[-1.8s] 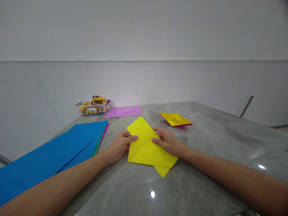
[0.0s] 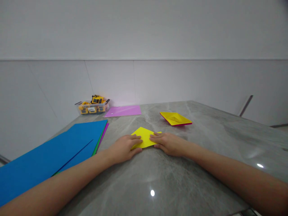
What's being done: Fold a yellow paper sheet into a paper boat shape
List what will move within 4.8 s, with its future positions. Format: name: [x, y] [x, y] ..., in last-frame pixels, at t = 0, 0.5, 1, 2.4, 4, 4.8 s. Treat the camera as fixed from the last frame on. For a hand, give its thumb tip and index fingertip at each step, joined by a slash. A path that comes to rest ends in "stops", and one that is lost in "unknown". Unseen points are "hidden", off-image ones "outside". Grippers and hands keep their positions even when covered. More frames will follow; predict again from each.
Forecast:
folded yellow paper sheet: [145, 137] [145, 141] [141, 154] [149, 164] [140, 147] [139, 146]
left hand: [143, 151]/[145, 144] [139, 142]/[136, 148] [144, 149]/[135, 154] [152, 145]/[151, 153] [138, 134]/[140, 140] [139, 134]/[140, 141]
right hand: [154, 146]/[149, 142] [155, 143]/[154, 146] [153, 139]/[154, 139] [144, 160]/[141, 151] unknown

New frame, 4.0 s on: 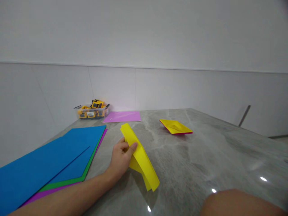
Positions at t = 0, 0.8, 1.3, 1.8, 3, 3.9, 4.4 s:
folded yellow paper sheet: [140, 157] [138, 156] [141, 153] [140, 155] [148, 172] [149, 182] [148, 189]
left hand: [138, 143]/[139, 150] [139, 143]/[140, 150] [137, 143]/[139, 149] [137, 135]/[135, 139] [141, 138]/[139, 138] [142, 139]/[135, 144] [146, 146]/[139, 151]

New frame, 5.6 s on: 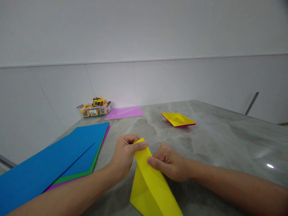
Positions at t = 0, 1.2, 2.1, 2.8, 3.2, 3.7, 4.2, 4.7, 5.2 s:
folded yellow paper sheet: [151, 186] [152, 182] [149, 172] [154, 162] [154, 168] [152, 153] [149, 153] [151, 146] [148, 145]
left hand: [148, 145]/[140, 152] [145, 134]/[138, 141] [142, 134]/[140, 141] [141, 131]/[140, 136] [148, 148]/[148, 153] [146, 151]/[148, 152] [142, 146]/[147, 146] [145, 142]/[145, 146] [144, 146]/[148, 144]
right hand: [148, 162]/[168, 169] [144, 159]/[164, 170] [145, 153]/[153, 177] [149, 152]/[159, 167] [148, 156]/[155, 165] [148, 153]/[151, 162] [151, 154]/[149, 161] [150, 151]/[151, 158] [150, 152]/[138, 137]

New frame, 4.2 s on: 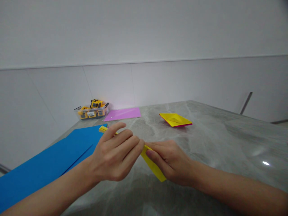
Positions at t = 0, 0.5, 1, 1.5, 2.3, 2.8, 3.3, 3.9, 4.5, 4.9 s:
folded yellow paper sheet: [146, 154] [148, 147] [144, 145] [144, 147] [133, 135] [142, 138] [144, 149] [143, 154] [143, 150] [156, 193]
left hand: [138, 146]/[143, 147] [142, 143]/[142, 146] [140, 146]/[145, 145] [139, 148]/[145, 144] [139, 147]/[143, 145] [130, 136]/[135, 139] [139, 146]/[145, 150] [137, 147]/[141, 151] [132, 147]/[132, 150] [142, 178]/[133, 185]
right hand: [147, 154]/[146, 161] [147, 151]/[148, 159] [146, 153]/[135, 138] unknown

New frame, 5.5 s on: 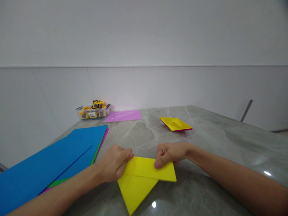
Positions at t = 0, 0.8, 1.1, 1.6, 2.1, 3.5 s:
folded yellow paper sheet: [140, 179] [143, 164] [143, 169] [143, 153] [139, 151] [157, 131]
right hand: [155, 168]/[170, 170] [154, 139]/[163, 144] [155, 138]/[163, 147] [159, 135]/[163, 146] [153, 137]/[161, 146] [140, 152]/[144, 160]

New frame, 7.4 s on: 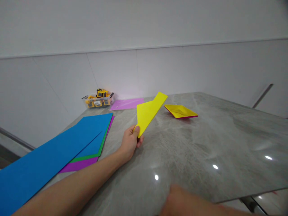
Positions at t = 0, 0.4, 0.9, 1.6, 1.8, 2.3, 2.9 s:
folded yellow paper sheet: [148, 113] [151, 118] [157, 119] [143, 129] [143, 132] [143, 135] [142, 135]
left hand: [142, 127]/[142, 132] [146, 137]/[145, 143] [149, 136]/[148, 138] [143, 149]/[143, 151] [146, 150]/[148, 148] [146, 151]/[148, 151] [147, 151]/[148, 151]
right hand: outside [141, 138]/[149, 147] [147, 136]/[154, 142] [149, 136]/[155, 144] [149, 140]/[154, 146] [150, 141]/[157, 146] [155, 127]/[164, 134]

